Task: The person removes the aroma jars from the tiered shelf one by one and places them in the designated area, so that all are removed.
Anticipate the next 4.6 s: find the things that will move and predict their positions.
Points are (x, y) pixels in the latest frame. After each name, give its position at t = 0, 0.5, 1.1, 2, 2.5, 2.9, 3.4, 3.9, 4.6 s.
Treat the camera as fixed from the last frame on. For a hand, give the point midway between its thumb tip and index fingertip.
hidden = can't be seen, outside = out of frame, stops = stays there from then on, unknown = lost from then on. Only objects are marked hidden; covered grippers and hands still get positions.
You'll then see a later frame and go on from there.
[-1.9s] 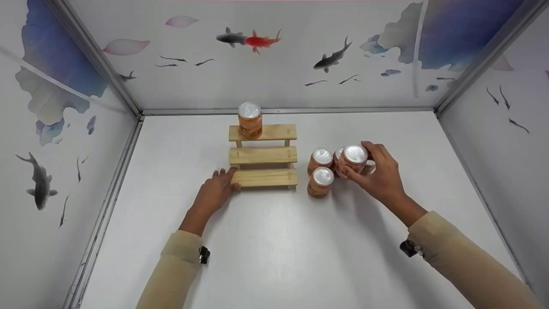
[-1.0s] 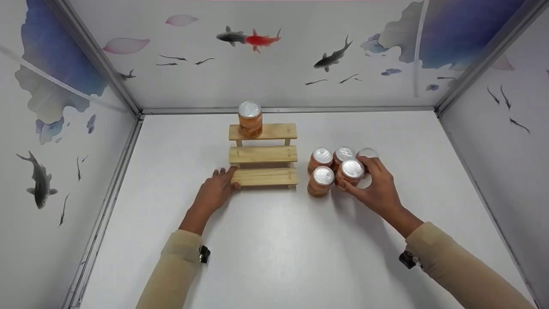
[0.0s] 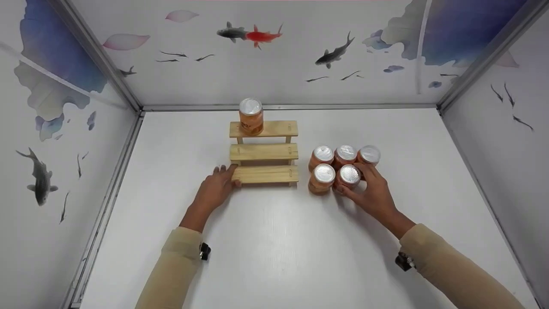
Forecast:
right hand: (348, 178) (348, 177) (349, 175) (348, 162) (339, 153) (330, 149) (318, 144) (308, 139) (294, 130)

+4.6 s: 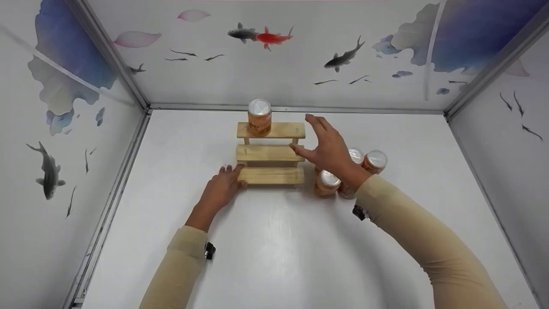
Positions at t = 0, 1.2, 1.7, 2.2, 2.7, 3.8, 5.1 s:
orange jar with silver lid: (260, 117) (260, 117) (260, 117) (260, 116) (260, 116) (275, 113) (298, 118)
right hand: (302, 132) (277, 123) (269, 119) (264, 115) (264, 114) (277, 109) (300, 116)

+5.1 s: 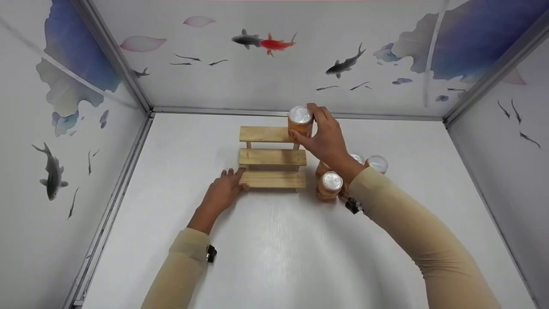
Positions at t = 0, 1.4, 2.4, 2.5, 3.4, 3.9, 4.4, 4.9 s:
orange jar with silver lid: (300, 123) (333, 133) (361, 146) (363, 148) (382, 161) (387, 169) (388, 173) (388, 177)
right hand: (302, 120) (334, 130) (364, 143) (365, 145) (385, 158) (390, 165) (391, 169) (390, 173)

